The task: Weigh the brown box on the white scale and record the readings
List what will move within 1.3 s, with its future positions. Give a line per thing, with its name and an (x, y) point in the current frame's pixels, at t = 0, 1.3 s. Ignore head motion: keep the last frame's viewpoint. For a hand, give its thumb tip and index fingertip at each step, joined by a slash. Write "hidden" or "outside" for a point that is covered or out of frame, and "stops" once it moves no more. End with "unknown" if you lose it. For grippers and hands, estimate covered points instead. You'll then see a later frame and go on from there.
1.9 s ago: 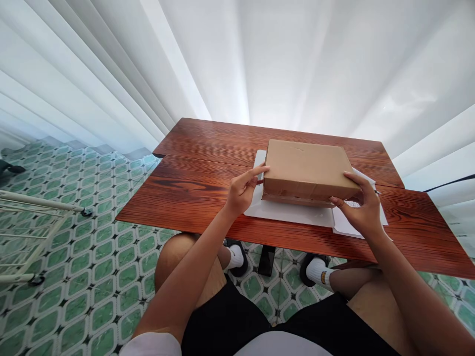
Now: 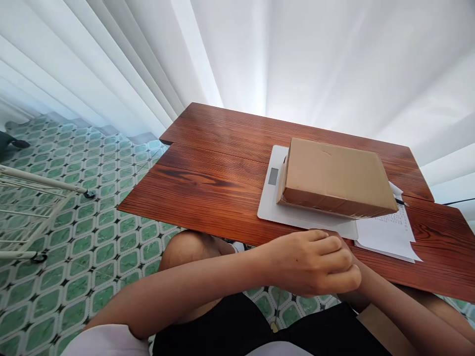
left hand: (348, 278)/(350, 271) (325, 265)/(335, 260)

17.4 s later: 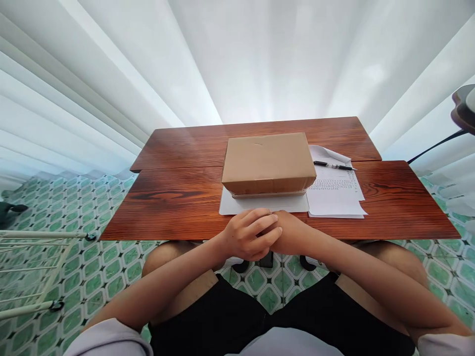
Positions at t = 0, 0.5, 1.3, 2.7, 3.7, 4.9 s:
brown cardboard box: (269, 164) (269, 164) (268, 164) (261, 158) (179, 153) (176, 173)
left hand: (268, 242)/(279, 232) (243, 190)/(254, 176) (233, 170)/(224, 156) (219, 168)/(214, 150) (112, 161)/(116, 148) (121, 183)/(124, 179)
right hand: (253, 231)/(253, 237) (300, 173)/(300, 178) (298, 165)/(310, 150) (289, 165)/(305, 139) (206, 179)/(217, 139) (190, 190)/(199, 158)

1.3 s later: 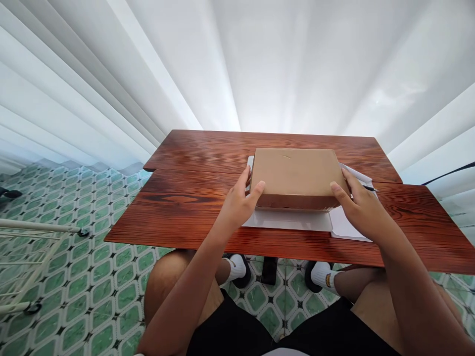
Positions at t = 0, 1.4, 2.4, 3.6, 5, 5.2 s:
brown cardboard box: (297, 178) (293, 172) (212, 158) (200, 177) (200, 180) (190, 180)
left hand: (262, 181)/(250, 165) (252, 178)/(244, 159) (148, 161)/(149, 148) (145, 184)/(147, 178) (146, 176)/(147, 148) (161, 174)/(171, 140)
right hand: (332, 183)/(340, 168) (326, 183)/(340, 158) (235, 188)/(249, 148) (213, 197)/(224, 165) (210, 199)/(222, 164) (226, 193)/(222, 182)

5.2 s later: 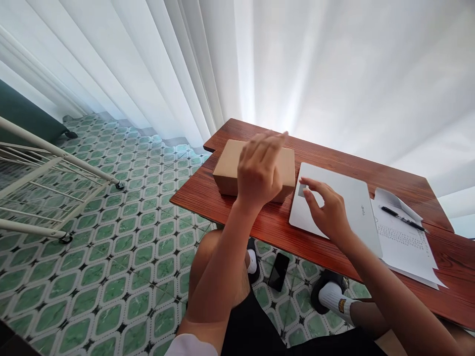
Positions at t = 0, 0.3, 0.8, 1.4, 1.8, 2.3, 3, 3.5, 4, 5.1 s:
black pen: (404, 219) (404, 219) (404, 219) (404, 219) (404, 219) (404, 219) (401, 216) (461, 239) (473, 258) (463, 255)
left hand: (270, 159)/(288, 133) (333, 200)/(357, 185) (393, 297)/(405, 279) (374, 286)/(400, 292) (389, 303)/(404, 309) (433, 301)/(459, 304) (426, 307)/(446, 301) (420, 303)/(440, 298) (425, 304)/(436, 296) (428, 304)/(437, 296)
right hand: (305, 191)/(299, 180) (332, 216)/(324, 222) (351, 246)/(383, 232) (341, 262)/(336, 264) (380, 253)/(374, 258) (439, 236)/(429, 230) (411, 223)/(407, 221) (434, 231)/(436, 231) (422, 237)/(433, 250) (420, 237)/(429, 250)

